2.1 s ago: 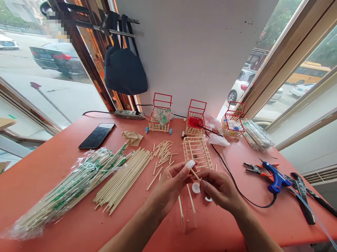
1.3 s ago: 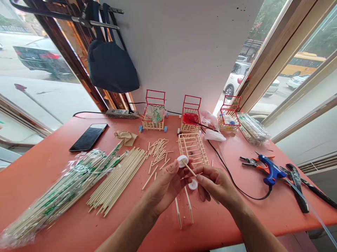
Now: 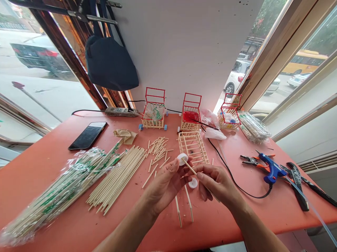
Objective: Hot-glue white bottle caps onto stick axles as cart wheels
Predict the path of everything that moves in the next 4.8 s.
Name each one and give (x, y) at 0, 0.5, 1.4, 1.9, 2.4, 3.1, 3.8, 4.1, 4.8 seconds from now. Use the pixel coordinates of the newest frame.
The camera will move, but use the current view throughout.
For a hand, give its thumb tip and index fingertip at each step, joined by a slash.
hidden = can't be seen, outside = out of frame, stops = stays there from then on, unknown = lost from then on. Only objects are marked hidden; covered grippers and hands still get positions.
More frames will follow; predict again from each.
white bottle cap: (182, 159) (182, 159) (181, 160) (181, 160) (182, 161) (183, 160) (185, 158) (181, 161) (178, 165)
left hand: (181, 159)/(191, 159) (182, 160)/(191, 160) (179, 159)/(184, 156) (181, 159)/(185, 161) (182, 160)/(185, 162) (180, 160)/(186, 152) (186, 167)/(184, 150) (187, 169)/(183, 148) (182, 170)/(185, 155)
right hand: (194, 172)/(190, 178) (195, 172)/(189, 179) (193, 174)/(185, 176) (192, 174)/(184, 176) (193, 173)/(184, 176) (195, 172)/(187, 174) (195, 169)/(191, 170) stops

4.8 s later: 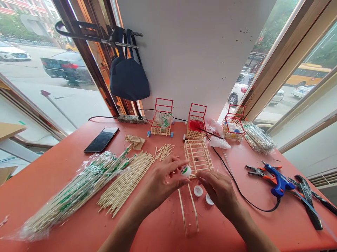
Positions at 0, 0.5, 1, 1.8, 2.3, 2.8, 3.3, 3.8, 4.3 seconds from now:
white bottle cap: (186, 171) (186, 170) (187, 171) (193, 179) (192, 176) (193, 175) (194, 178) (196, 179) (197, 176)
wooden stick axle: (193, 176) (193, 176) (195, 177) (220, 190) (216, 177) (215, 175) (215, 175) (214, 173) (213, 171)
left hand: (190, 176)/(192, 161) (192, 175)/(191, 166) (193, 179)/(190, 167) (197, 187)/(192, 174) (196, 183)/(193, 172) (195, 180)/(197, 170) (200, 182)/(197, 173) (202, 184)/(196, 176) (201, 180)/(200, 170)
right hand: (202, 178)/(195, 177) (202, 180)/(195, 179) (205, 181)/(197, 178) (213, 190)/(213, 192) (210, 178)/(210, 181) (208, 174)/(206, 180) (208, 173)/(207, 180) (208, 171)/(207, 182) (207, 169)/(206, 180)

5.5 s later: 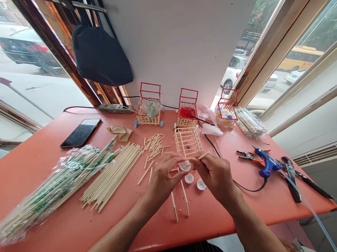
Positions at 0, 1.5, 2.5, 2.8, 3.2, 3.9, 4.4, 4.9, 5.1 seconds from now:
wooden stick axle: (199, 159) (196, 155) (194, 154) (194, 154) (193, 154) (195, 154) (195, 153) stops
left hand: (187, 167)/(188, 161) (185, 170)/(187, 162) (188, 170)/(193, 165) (188, 170)/(193, 166) (188, 170)/(192, 166) (189, 169)/(195, 161) (188, 169)/(194, 161) (187, 169)/(193, 165) (187, 169)/(192, 162)

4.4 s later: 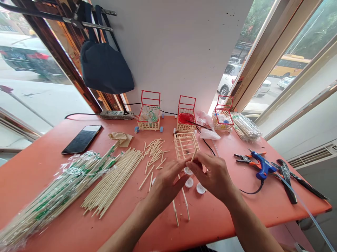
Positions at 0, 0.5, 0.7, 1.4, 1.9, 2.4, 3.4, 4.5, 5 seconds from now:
wooden stick axle: (193, 157) (193, 156) (191, 155) (191, 156) (190, 156) (189, 155) (191, 157) (190, 162) (189, 162)
blue hot glue gun: (264, 165) (264, 165) (264, 165) (264, 165) (264, 165) (264, 165) (283, 165) (230, 168) (226, 169)
right hand: (189, 162)/(194, 170) (188, 162)/(194, 170) (186, 162)/(192, 167) (242, 159)/(233, 161) (299, 192)/(300, 197) (278, 184)/(276, 183) (275, 170)/(268, 171) (233, 177)/(227, 187) (227, 178)/(229, 189)

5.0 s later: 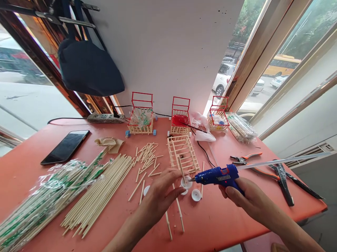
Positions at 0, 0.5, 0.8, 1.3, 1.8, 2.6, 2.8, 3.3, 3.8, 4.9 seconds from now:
blue hot glue gun: (222, 176) (219, 176) (218, 175) (218, 176) (217, 175) (217, 178) (217, 178) (216, 179) (216, 181) (219, 180)
right hand: (223, 185)/(225, 197) (218, 184)/(223, 193) (217, 183)/(217, 188) (217, 185)/(217, 189) (216, 184)/(218, 191) (217, 185)/(216, 188) (217, 185)/(217, 189) (216, 186)/(213, 186) (216, 187)/(214, 186) (218, 188)/(223, 195)

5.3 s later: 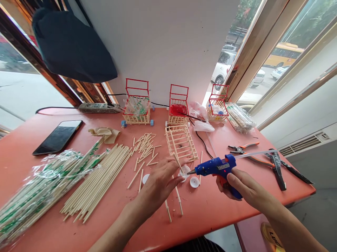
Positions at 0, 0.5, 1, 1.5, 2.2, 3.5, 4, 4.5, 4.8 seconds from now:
wooden stick axle: (179, 163) (171, 168) (168, 173) (169, 173) (174, 166) (193, 156) stops
blue hot glue gun: (220, 167) (256, 150) (253, 155) (249, 154) stops
left hand: (182, 173)/(190, 159) (180, 174)/(188, 160) (180, 174)/(188, 161) (181, 175)/(189, 159) (178, 172)/(185, 157) (179, 173)/(182, 156) (179, 174)/(183, 157) (179, 173)/(183, 159) (180, 174)/(183, 162)
right hand: (224, 171)/(219, 184) (259, 148)/(249, 155) (253, 152)/(244, 156) (248, 157)/(250, 163) (176, 170)/(179, 175) (188, 160)/(186, 167) (187, 161)/(186, 168) stops

